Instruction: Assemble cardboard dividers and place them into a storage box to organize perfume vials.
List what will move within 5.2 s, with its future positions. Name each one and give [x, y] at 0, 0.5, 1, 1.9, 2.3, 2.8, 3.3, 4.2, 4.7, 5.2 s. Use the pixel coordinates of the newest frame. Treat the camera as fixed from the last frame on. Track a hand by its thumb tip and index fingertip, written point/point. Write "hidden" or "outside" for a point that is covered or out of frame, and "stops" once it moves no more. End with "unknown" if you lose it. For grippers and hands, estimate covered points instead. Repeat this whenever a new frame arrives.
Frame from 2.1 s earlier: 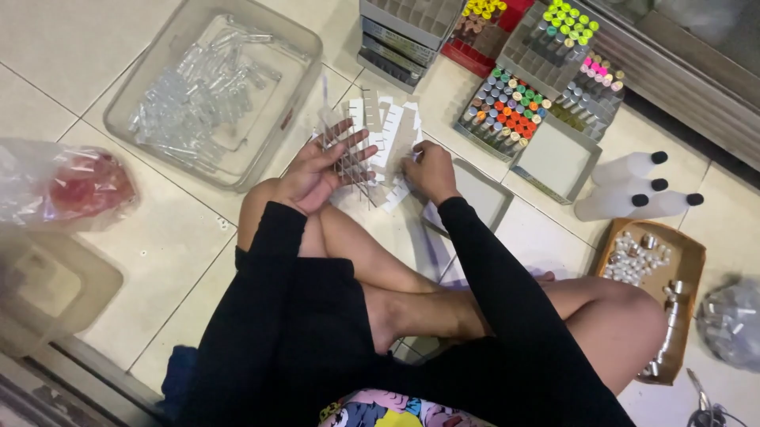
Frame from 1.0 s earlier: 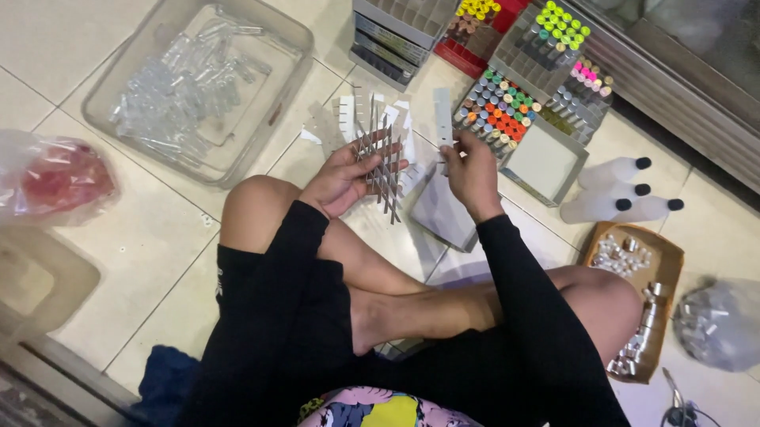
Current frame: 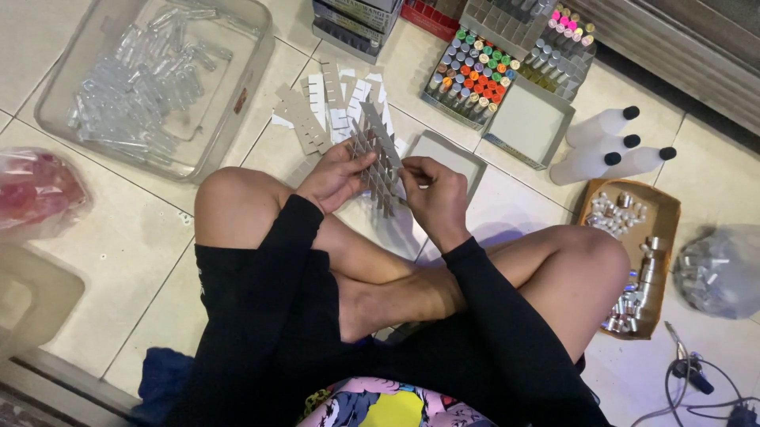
cardboard divider grid: [376, 166] [378, 165] [379, 161] [378, 161] [379, 161] [379, 161] [379, 160] [378, 161] [376, 162] [362, 150]
left hand: [376, 155]/[377, 146] [375, 151]/[375, 147] [378, 153]/[375, 149] [382, 160]/[382, 150] [385, 160]/[380, 154] [384, 160]/[382, 150] [381, 158]/[383, 146] [377, 153]/[380, 139] [373, 151]/[381, 131] [357, 140]/[365, 116]
right hand: [401, 172]/[403, 160] [398, 175]/[398, 164] [397, 176]/[399, 167] [395, 172]/[397, 168] [395, 170]/[398, 167] [390, 166]/[389, 158] [391, 166]/[388, 160] [400, 173]/[391, 159] [396, 172]/[390, 159] [406, 153]/[399, 148]

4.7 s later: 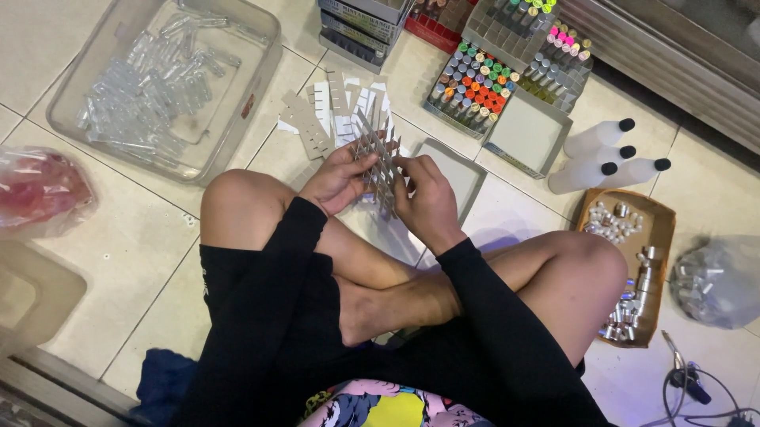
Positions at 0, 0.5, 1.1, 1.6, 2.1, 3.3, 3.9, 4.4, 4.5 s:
cardboard divider grid: [379, 166] [365, 154] [305, 142] [312, 150] [396, 177] stops
slotted cardboard strip: hidden hidden [376, 127] [385, 131] [432, 129] [396, 142] stops
left hand: [376, 155]/[384, 136] [361, 144]/[369, 121] [297, 134]/[311, 116] [307, 141]/[319, 119] [395, 174]/[402, 162] [389, 163]/[386, 160] stops
right hand: [399, 176]/[393, 163] [408, 157]/[402, 152] [355, 150]/[383, 148] [393, 153]/[394, 153] [434, 166]/[435, 148] [418, 173]/[417, 165] stops

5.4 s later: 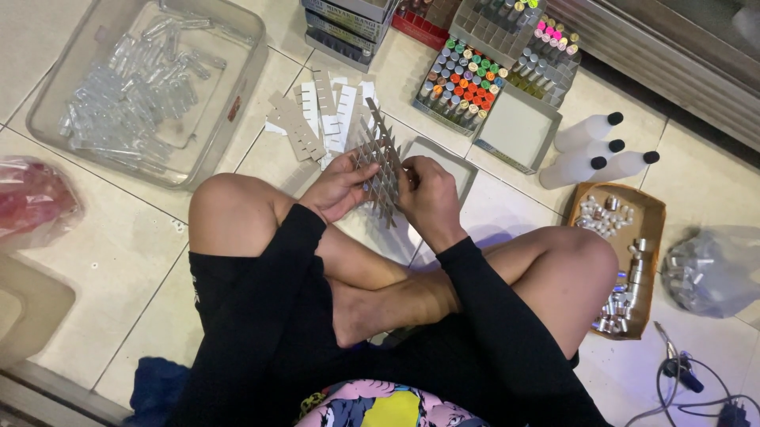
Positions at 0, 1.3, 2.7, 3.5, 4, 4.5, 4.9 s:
left hand: [382, 163]/[377, 160] [380, 166]/[380, 157] [390, 175]/[378, 171] [386, 177]/[384, 168] [389, 178]/[383, 169] [389, 175]/[384, 167] [382, 172]/[386, 156]
right hand: [401, 174]/[403, 166] [400, 166]/[402, 167] [394, 141]/[400, 146] [394, 140]/[403, 149] [392, 141]/[398, 144] [393, 139]/[397, 139] [392, 133]/[409, 113]

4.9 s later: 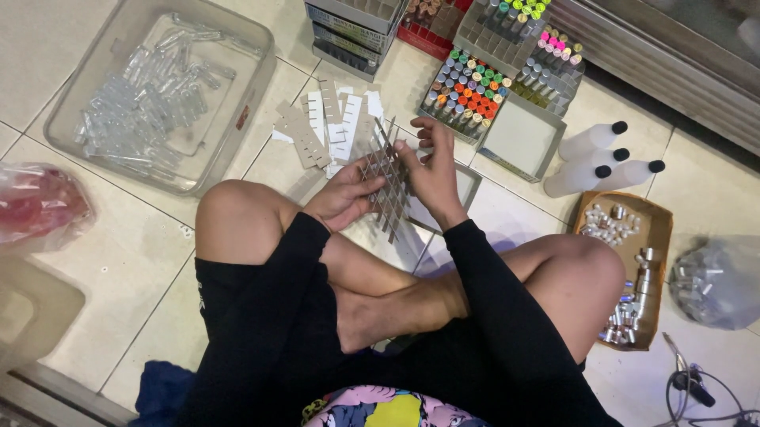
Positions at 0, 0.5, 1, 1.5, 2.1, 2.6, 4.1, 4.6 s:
cardboard divider grid: [386, 179] [293, 135] [283, 133] [301, 141] [303, 143] [318, 151] [377, 174] [378, 175]
slotted cardboard strip: [350, 127] [350, 127] [350, 127] [352, 133] [364, 133] [397, 134] [391, 143] [393, 141]
left hand: [387, 179]/[391, 164] [288, 135]/[288, 131] [281, 131]/[285, 132] [294, 144]/[300, 120] [300, 141]/[306, 125] [315, 145]/[322, 128] [381, 169]/[370, 167] [380, 172]/[374, 167]
right hand: [396, 141]/[414, 122] [387, 158]/[391, 155] [339, 155]/[360, 145] [364, 165]/[372, 162] [371, 165]/[386, 157] [413, 156]/[413, 142] [409, 175]/[410, 164] [407, 176]/[410, 166]

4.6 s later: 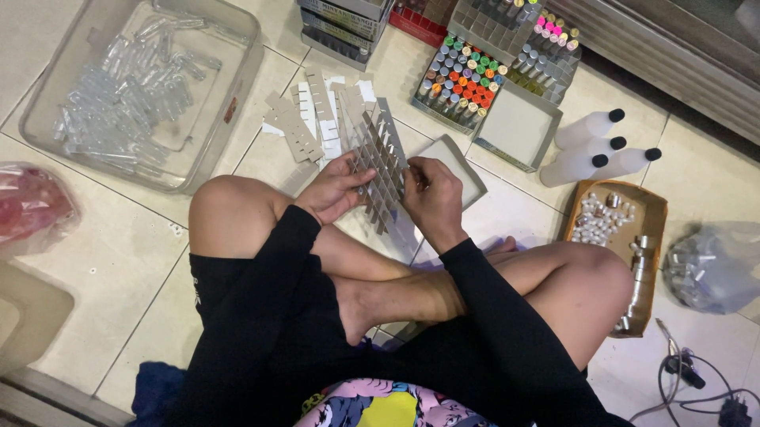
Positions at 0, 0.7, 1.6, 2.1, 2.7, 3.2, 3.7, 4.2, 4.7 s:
left hand: [379, 169]/[372, 163] [379, 173]/[377, 163] [379, 176]/[379, 164] [381, 176]/[375, 167] [378, 177]/[378, 166] [381, 179]/[381, 165] [382, 181]/[378, 170] [384, 183]/[384, 166] [378, 169]/[374, 160]
right hand: [407, 172]/[409, 162] [405, 171]/[407, 162] [404, 167]/[404, 162] [405, 167]/[407, 165] [402, 168]/[405, 166] [399, 167]/[405, 162] [399, 154]/[404, 156] [398, 148]/[406, 149] [406, 161]/[408, 154]

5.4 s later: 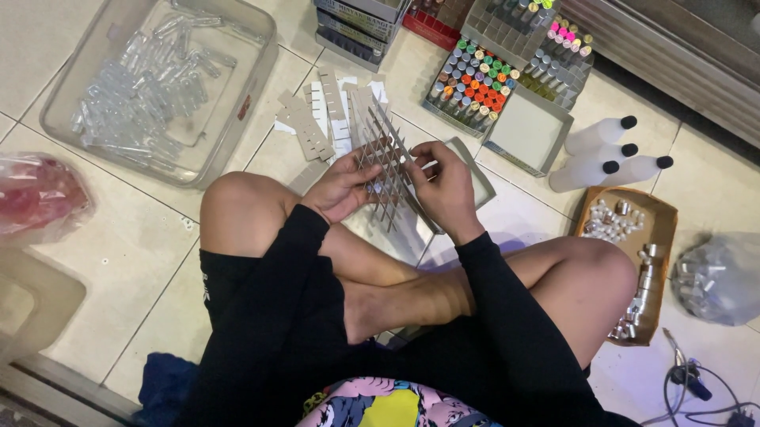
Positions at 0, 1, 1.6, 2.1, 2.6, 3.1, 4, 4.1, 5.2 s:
cardboard divider grid: [387, 167] [388, 168] [389, 169] [372, 158] [374, 151] [389, 146] [400, 148] [396, 140] [467, 158]
left hand: [383, 165]/[386, 150] [385, 168]/[388, 152] [386, 169]/[391, 149] [382, 165]/[387, 147] [387, 161]/[386, 160] [389, 156]/[405, 146] [417, 178]/[416, 156] [413, 172]/[416, 153] [407, 175]/[407, 151]
right hand: [410, 163]/[413, 153] [410, 155]/[416, 158] [410, 153]/[414, 158] [369, 189]/[380, 165] [376, 186]/[380, 172] [399, 176]/[394, 166] [404, 192]/[428, 162] [406, 187]/[414, 173] [474, 171]/[469, 167]

